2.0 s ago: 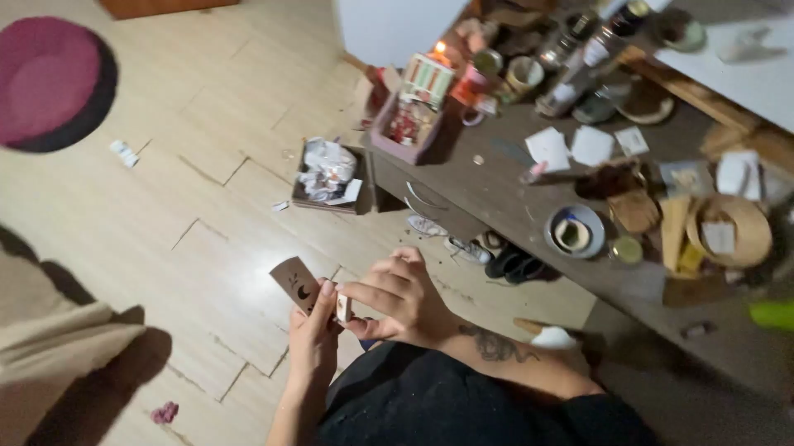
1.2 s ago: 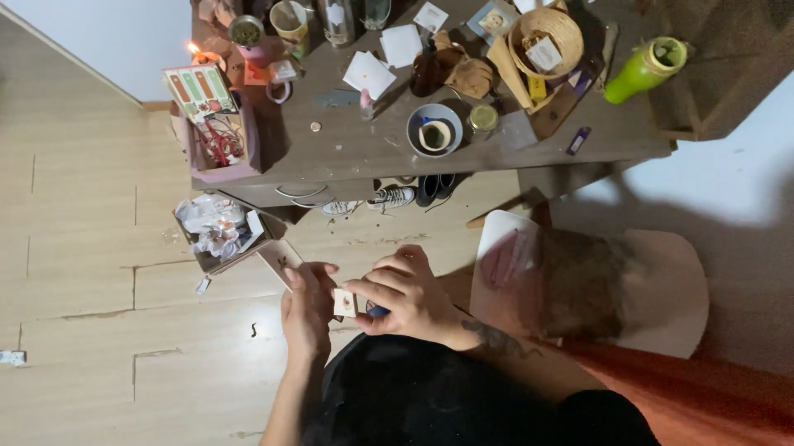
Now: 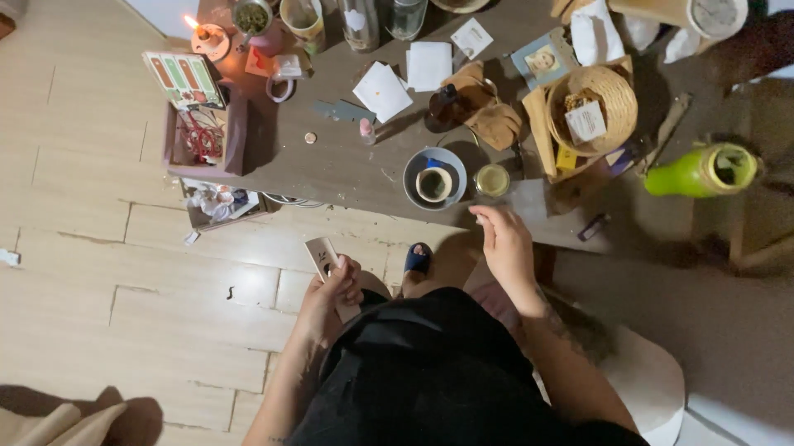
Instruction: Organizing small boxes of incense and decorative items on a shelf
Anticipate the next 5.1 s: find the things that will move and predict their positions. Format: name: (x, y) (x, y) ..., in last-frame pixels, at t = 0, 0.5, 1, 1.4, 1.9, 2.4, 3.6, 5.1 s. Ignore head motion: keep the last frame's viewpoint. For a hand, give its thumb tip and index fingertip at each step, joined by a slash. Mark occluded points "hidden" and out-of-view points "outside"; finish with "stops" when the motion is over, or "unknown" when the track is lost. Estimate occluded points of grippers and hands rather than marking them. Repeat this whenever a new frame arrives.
flat wooden incense holder with moon design: (333, 278) (318, 282) (303, 300) (298, 308) (309, 298) (311, 293) (310, 299) outside
small cream ceramic cup with green inside: (433, 185) (427, 188) (392, 154) (347, 179) stops
gray-blue bowl: (434, 178) (434, 178) (434, 178) (434, 178) (434, 178) (434, 178) (434, 178) outside
small blue tube: (434, 162) (434, 162) (434, 162) (434, 162) (434, 162) (428, 165) (388, 150) (388, 150)
left hand: (345, 256)/(354, 271) (327, 260)/(343, 274) (308, 278)/(322, 288) (304, 289)/(316, 301) (318, 277)/(329, 296) (322, 274)/(333, 294) (312, 279)/(327, 301) outside
right hand: (481, 219)/(473, 212) (416, 176)/(410, 176) (399, 140)/(399, 132) (357, 171)/(362, 167) (362, 168)/(366, 164) (433, 178)/(437, 169) (429, 215)/(431, 211) outside

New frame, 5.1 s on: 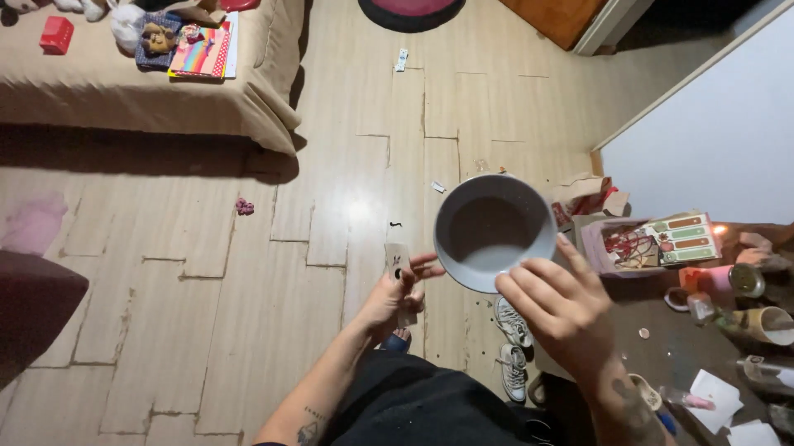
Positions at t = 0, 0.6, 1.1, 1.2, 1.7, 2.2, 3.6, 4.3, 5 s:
flat wooden incense holder with moon design: (398, 278) (454, 235) (465, 239) (466, 241) (466, 242) (470, 243) (472, 250) (540, 280) (599, 394)
gray-blue bowl: (495, 233) (512, 255) (521, 266) (526, 269) (525, 269) (530, 273) (528, 277) (573, 314) outside
left hand: (405, 270)/(437, 257) (485, 252)/(488, 208) (501, 258)/(502, 215) (503, 260)/(503, 218) (497, 258)/(498, 220) (501, 261)/(502, 222) (504, 264)/(502, 229) (560, 301)/(569, 268) (620, 414)/(613, 408)
right hand: (504, 281)/(500, 280) (485, 310)/(482, 304) (515, 315)/(512, 304) (518, 297)/(517, 267) (518, 308)/(510, 312) (523, 308)/(514, 311) (512, 325)/(511, 284) (534, 349)/(575, 326) outside

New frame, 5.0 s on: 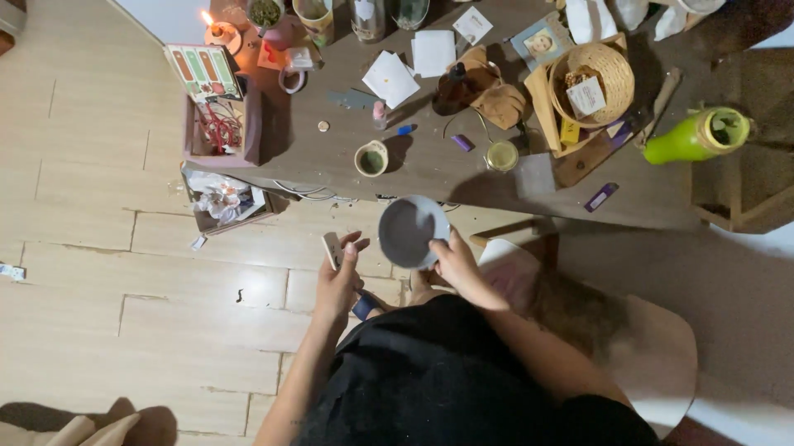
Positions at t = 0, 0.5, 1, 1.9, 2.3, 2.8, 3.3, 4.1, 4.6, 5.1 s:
flat wooden incense holder with moon design: (335, 254) (349, 250) (342, 232) (291, 249) (309, 243) (345, 204) (351, 210) (396, 196) (421, 184) (423, 195)
small white square block: hidden hidden (350, 220) (309, 226) hidden hidden hidden hidden (428, 170) (427, 184)
gray-blue bowl: (413, 232) (425, 171) stops
small blue tube: (406, 129) (406, 129) (406, 129) (403, 130) (396, 137) (386, 188) (385, 186) (484, 188) (523, 150) (501, 134)
small purple tube: (462, 142) (462, 142) hidden hidden (421, 135) (421, 170) (418, 175) (477, 196) (522, 159) (503, 143)
left hand: (352, 244)/(356, 233) (366, 234)/(364, 229) (364, 221)/(362, 204) (313, 237)/(306, 204) (330, 223)/(333, 218) (378, 186)/(378, 181) (379, 186)/(380, 185) (416, 202)/(419, 180) (430, 171)/(432, 155) (434, 189)/(428, 168)
right hand: (433, 242)/(437, 229) (440, 186)/(457, 171) (466, 144)/(458, 131) (405, 134)/(403, 125) (396, 146)/(390, 131) (419, 150)/(395, 145) (402, 169)/(392, 158) (486, 191)/(488, 177) (525, 152)/(528, 135) (505, 138)/(504, 118)

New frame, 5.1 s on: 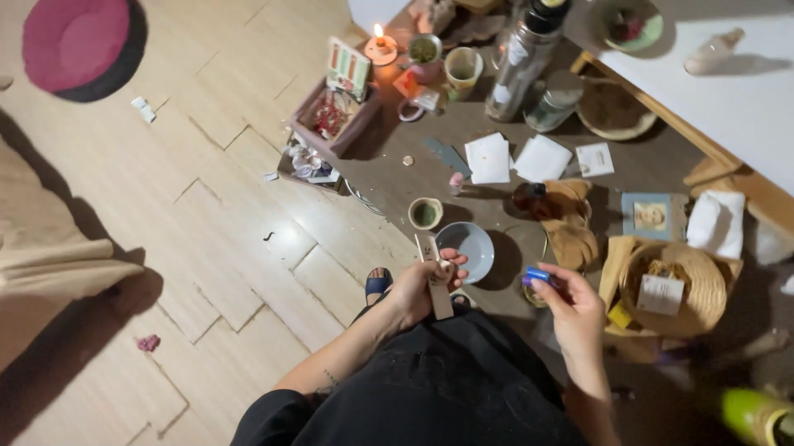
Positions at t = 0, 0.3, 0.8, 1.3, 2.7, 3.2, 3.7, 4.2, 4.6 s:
flat wooden incense holder with moon design: (434, 275) (428, 281) (432, 273) (410, 259) (281, 231) (293, 235) (321, 264) (293, 337) (257, 402)
small white square block: (444, 269) (438, 271) (443, 265) (421, 251) (294, 223) (316, 229) (342, 273) hidden hidden
small blue tube: (537, 274) (521, 272) (526, 273) (499, 260) (343, 241) (349, 258) (365, 310) (344, 373) (311, 433)
small purple tube: (533, 282) (519, 280) (523, 280) (494, 268) (337, 249) (345, 267) (358, 319) (327, 388) (304, 439)
left hand: (445, 277)/(455, 257) (440, 281)/(446, 260) (446, 273)/(455, 254) (422, 260)/(434, 241) (293, 224)/(308, 213) (311, 233)/(332, 217) (343, 270)/(356, 264) (316, 339)/(321, 332) (280, 406)/(292, 395)
right hand: (534, 282)/(545, 263) (520, 281)/(524, 266) (524, 281)/(529, 266) (495, 269)/(502, 254) (335, 247)/(346, 233) (343, 262)/(352, 251) (358, 313)/(364, 303) (339, 376)/(350, 366) (301, 438)/(320, 423)

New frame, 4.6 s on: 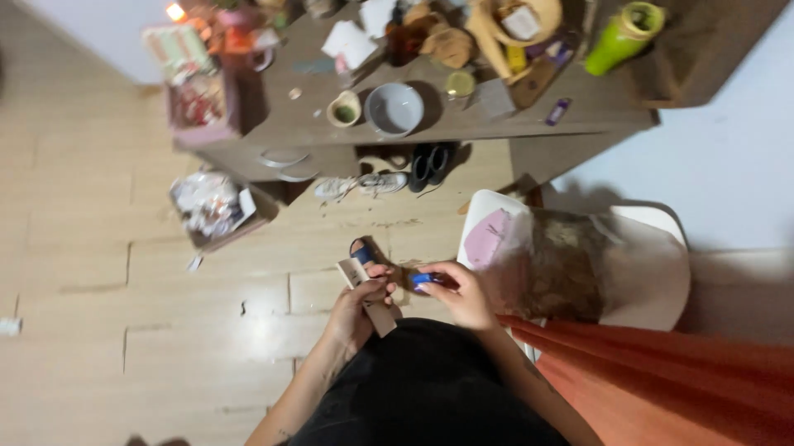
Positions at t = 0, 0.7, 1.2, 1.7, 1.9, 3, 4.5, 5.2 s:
flat wooden incense holder with moon design: (367, 297) (345, 391) (348, 402) (349, 412) (352, 409) (365, 320) (319, 97) (307, 101)
small blue tube: (423, 278) (400, 364) (405, 377) (409, 377) (413, 374) (387, 294) (342, 58) (328, 64)
small purple tube: (423, 286) (402, 372) (407, 385) (410, 387) (413, 384) (391, 305) (346, 69) (340, 66)
left hand: (385, 280)/(385, 270) (356, 373)/(360, 361) (358, 384)/(364, 370) (360, 393)/(365, 378) (364, 390)/(369, 376) (380, 300)/(381, 290) (335, 73)/(338, 70) (322, 76)/(324, 75)
right hand: (421, 286)/(422, 266) (403, 373)/(400, 356) (408, 387)/(406, 371) (411, 387)/(410, 371) (414, 384)/(413, 368) (388, 305)/(387, 289) (344, 51)/(338, 38) (345, 56)/(343, 30)

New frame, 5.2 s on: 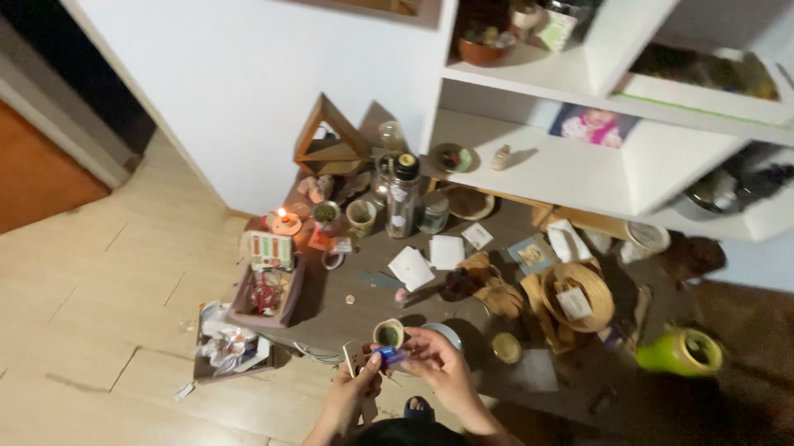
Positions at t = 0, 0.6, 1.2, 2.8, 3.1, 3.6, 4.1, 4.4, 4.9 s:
flat wooden incense holder with moon design: (355, 375) outside outside outside outside outside outside outside outside
small blue tube: (386, 353) outside outside outside outside outside outside outside (240, 443)
small purple tube: (396, 358) outside outside outside outside outside outside outside outside
left hand: (376, 356)/(379, 349) outside outside outside outside outside outside outside outside
right hand: (403, 364)/(408, 333) (281, 435)/(258, 410) outside outside outside outside outside outside outside/(244, 419)

